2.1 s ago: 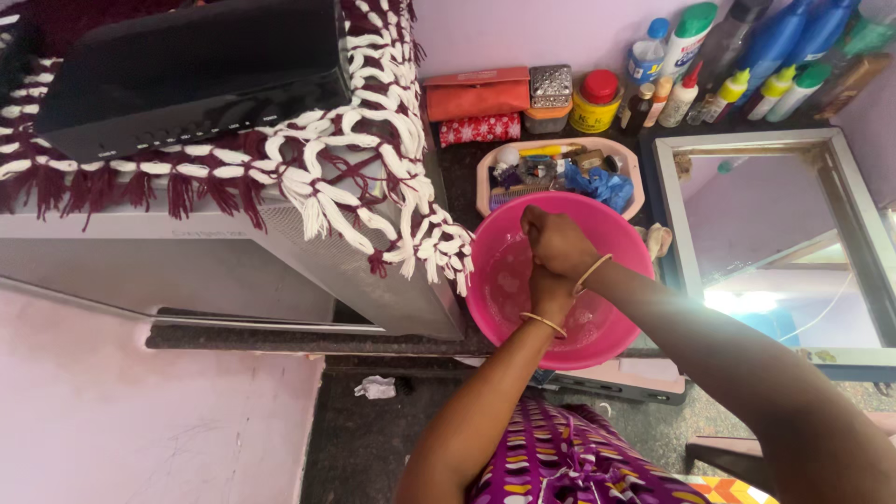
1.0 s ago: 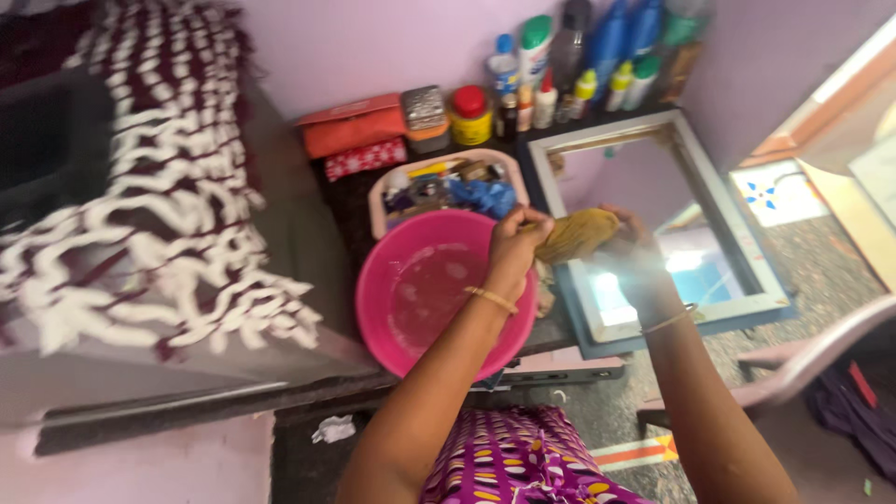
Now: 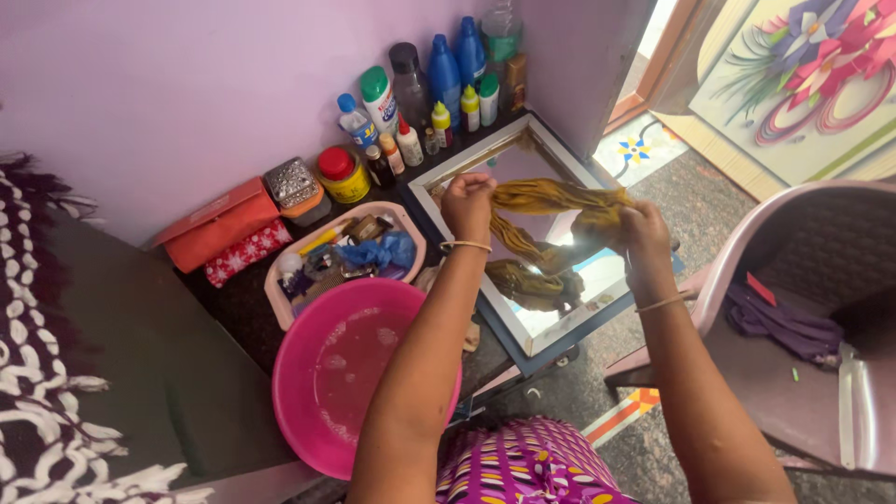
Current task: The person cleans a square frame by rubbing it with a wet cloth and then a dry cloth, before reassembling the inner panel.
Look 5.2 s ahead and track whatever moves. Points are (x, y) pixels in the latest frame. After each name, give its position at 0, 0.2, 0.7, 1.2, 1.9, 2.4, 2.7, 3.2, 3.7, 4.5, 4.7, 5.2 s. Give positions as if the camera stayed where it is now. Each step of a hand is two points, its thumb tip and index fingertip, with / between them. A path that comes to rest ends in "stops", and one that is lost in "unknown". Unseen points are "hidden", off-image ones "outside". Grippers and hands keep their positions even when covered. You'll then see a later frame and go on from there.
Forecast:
mustard yellow cloth: (554, 207) (545, 209) (532, 245) (581, 258) (571, 228) (556, 248) (546, 199) (506, 169) (499, 214) (543, 257) (508, 232) (566, 211)
left hand: (493, 182)/(486, 180) (490, 184)/(484, 181) (519, 205)/(522, 207) (495, 230)/(479, 220) (471, 268)/(442, 216) (466, 266)/(447, 221) (467, 257)/(453, 228) (473, 258)/(457, 223) (460, 243)/(443, 217) (470, 257)/(453, 221) (463, 242)/(454, 218) (474, 270)/(453, 223)
right hand: (626, 209)/(620, 208) (606, 206)/(616, 207) (543, 219)/(556, 226) (636, 220)/(661, 219) (544, 215)/(585, 198) (533, 253)/(566, 216) (521, 192)/(550, 165) (484, 181)/(493, 144) (474, 232)/(456, 211) (544, 247)/(537, 239) (521, 257)/(506, 238) (558, 200)/(573, 185)

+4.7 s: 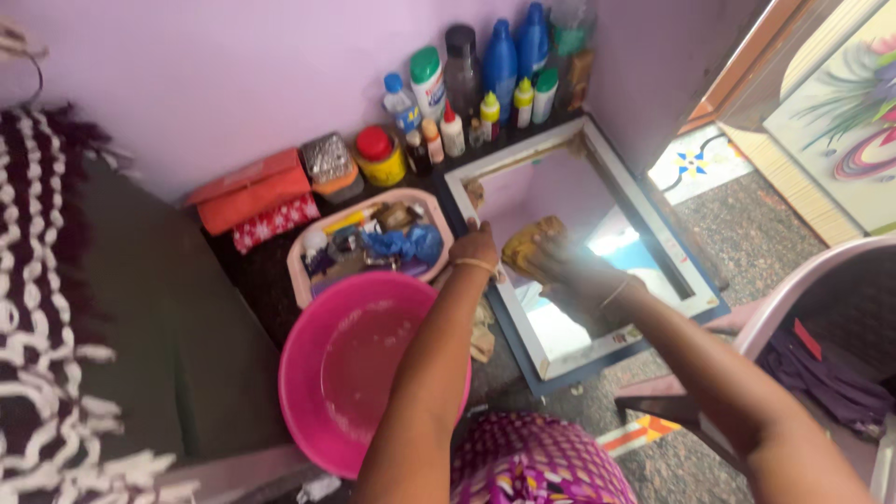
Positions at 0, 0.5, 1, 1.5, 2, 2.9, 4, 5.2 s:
mustard yellow cloth: (539, 249) (603, 234) (597, 295) (592, 295) (600, 321) (564, 254) (513, 324) (550, 444)
left hand: (490, 248)/(483, 221) (497, 281)/(483, 228) (484, 262)/(478, 229) (474, 253)/(471, 225) (477, 241)/(474, 227) (482, 268)/(480, 230) (534, 407)/(500, 368) (538, 401)/(504, 354)
right hand: (549, 277)/(536, 254) (597, 222)/(615, 206) (586, 295)/(621, 315) (633, 291)/(644, 301) (604, 350)/(620, 327) (542, 267)/(546, 236) (477, 318)/(481, 299) (576, 400)/(574, 395)

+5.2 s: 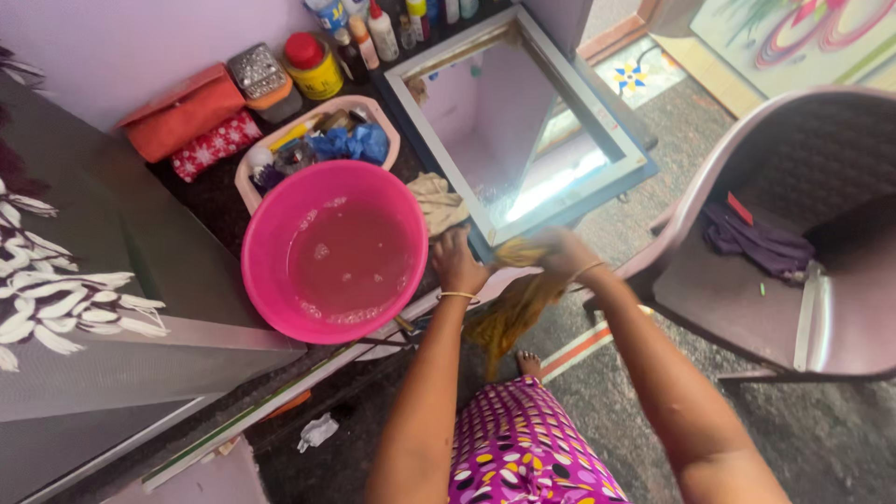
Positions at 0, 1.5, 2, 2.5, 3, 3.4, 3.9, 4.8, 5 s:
mustard yellow cloth: (515, 297) (501, 107) (536, 139) (553, 117) (522, 155) (511, 160) (501, 164) (601, 61) (473, 87)
left hand: (500, 261)/(465, 224) (521, 247)/(470, 206) (526, 252)/(475, 211) (526, 256)/(467, 206) (524, 257)/(467, 208) (526, 257)/(471, 210) (532, 254)/(475, 206) (525, 249)/(465, 210) (496, 234)/(464, 215)
right hand: (534, 254)/(532, 251) (435, 124)/(411, 118) (516, 209)/(504, 199) (530, 140)/(548, 105) (505, 183)/(521, 167) (506, 151)/(516, 128) (523, 217)/(495, 184) (573, 124)/(573, 100) (504, 90)/(487, 97)

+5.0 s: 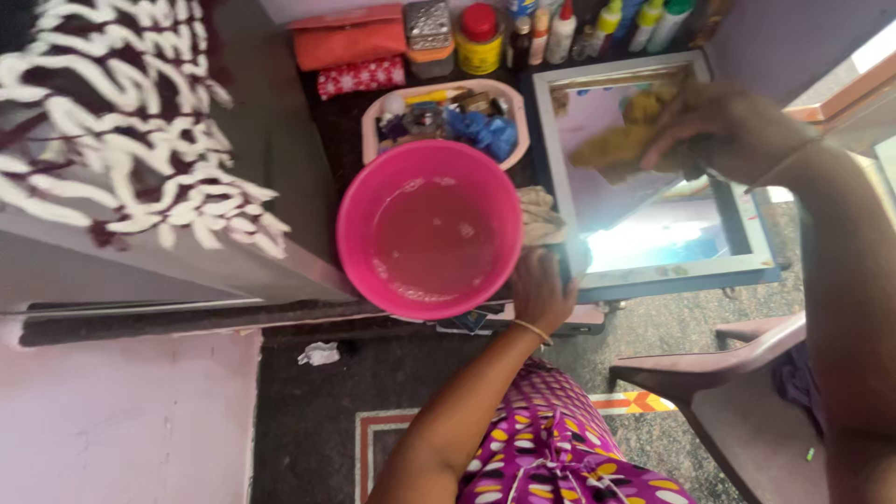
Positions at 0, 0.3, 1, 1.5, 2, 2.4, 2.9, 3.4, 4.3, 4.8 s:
mustard yellow cloth: (633, 137) (449, 163) (442, 235) stops
beige cloth: (539, 216) (556, 227) (606, 261) (568, 248) (696, 248) (717, 302) (722, 267) (670, 253) (603, 205) (664, 199)
left hand: (574, 280)/(553, 248) (547, 266)/(545, 230) (601, 221)/(605, 221) (577, 172)/(566, 171) (777, 193)/(752, 180) (691, 307)/(681, 294) (563, 247)/(554, 227) (575, 223)/(552, 204) (574, 221)/(567, 211) (589, 209)/(561, 182)
right hand: (671, 157)/(648, 156) (491, 206)/(468, 171) (639, 286)/(665, 223) (559, 297)/(573, 273) (601, 271)/(623, 242) (763, 268)/(787, 250) (677, 277)/(707, 253) (673, 221)/(697, 231) (595, 212)/(604, 191) (656, 184)/(692, 169)

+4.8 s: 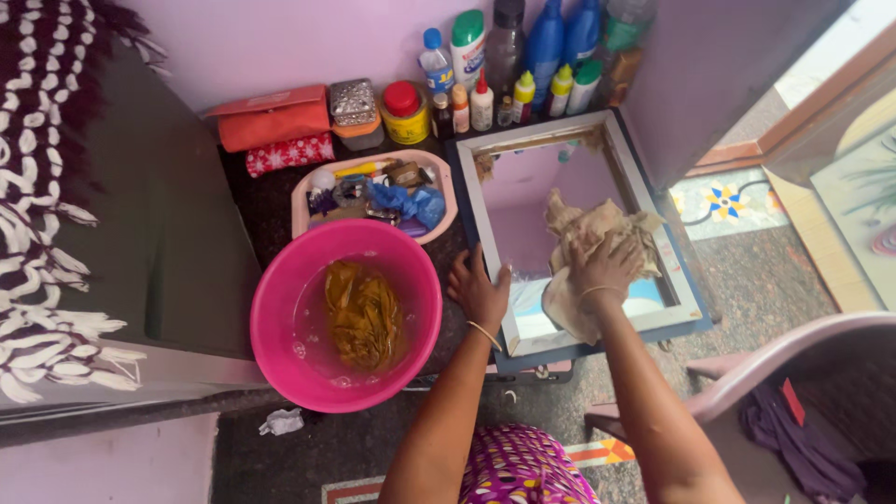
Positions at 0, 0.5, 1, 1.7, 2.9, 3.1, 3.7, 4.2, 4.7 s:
beige cloth: (595, 249) (571, 164) (518, 156) (532, 257) (530, 191) (531, 239) (615, 279) (523, 305) (694, 303)
left hand: (508, 270)/(479, 245) (508, 261)/(480, 235) (504, 252)/(478, 234) (495, 259)/(483, 241) stops
right hand: (576, 240)/(610, 223) (550, 152)/(581, 127) (482, 160)/(501, 140) (534, 298)/(520, 279) (503, 210)/(492, 184) (526, 261)/(503, 246) (600, 274)/(621, 270) (527, 300)/(543, 290) (682, 306)/(707, 315)

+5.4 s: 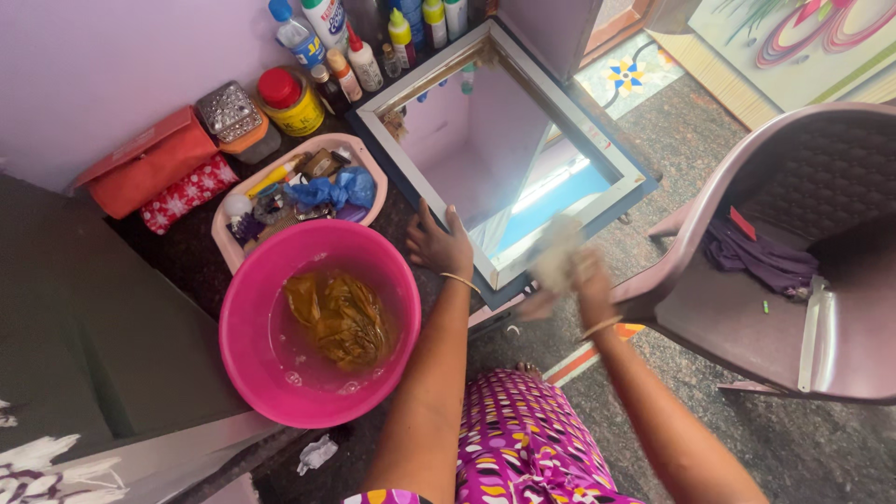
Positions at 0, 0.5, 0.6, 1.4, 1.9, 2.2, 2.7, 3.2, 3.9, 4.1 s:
beige cloth: (557, 255) (586, 234) (530, 277) (454, 224) (456, 226) (423, 188) (390, 129) (479, 64) (488, 43) (506, 48)
left hand: (453, 209)/(422, 201) (452, 212)/(422, 203) (449, 212)/(422, 207) (437, 248)/(414, 236) (429, 249)/(414, 240) (456, 239)/(424, 242) (471, 211)/(425, 206) (467, 214)/(422, 211) (471, 214)/(415, 216) (467, 216)/(415, 217)
right hand: (573, 255)/(569, 259) (572, 241)/(591, 226) (523, 297)/(532, 273) (434, 234)/(425, 203) (447, 228)/(424, 205) (410, 171)/(395, 149) (380, 150)/(359, 124) (457, 54)/(450, 22) (471, 61)/(463, 12) (485, 79)/(494, 20)

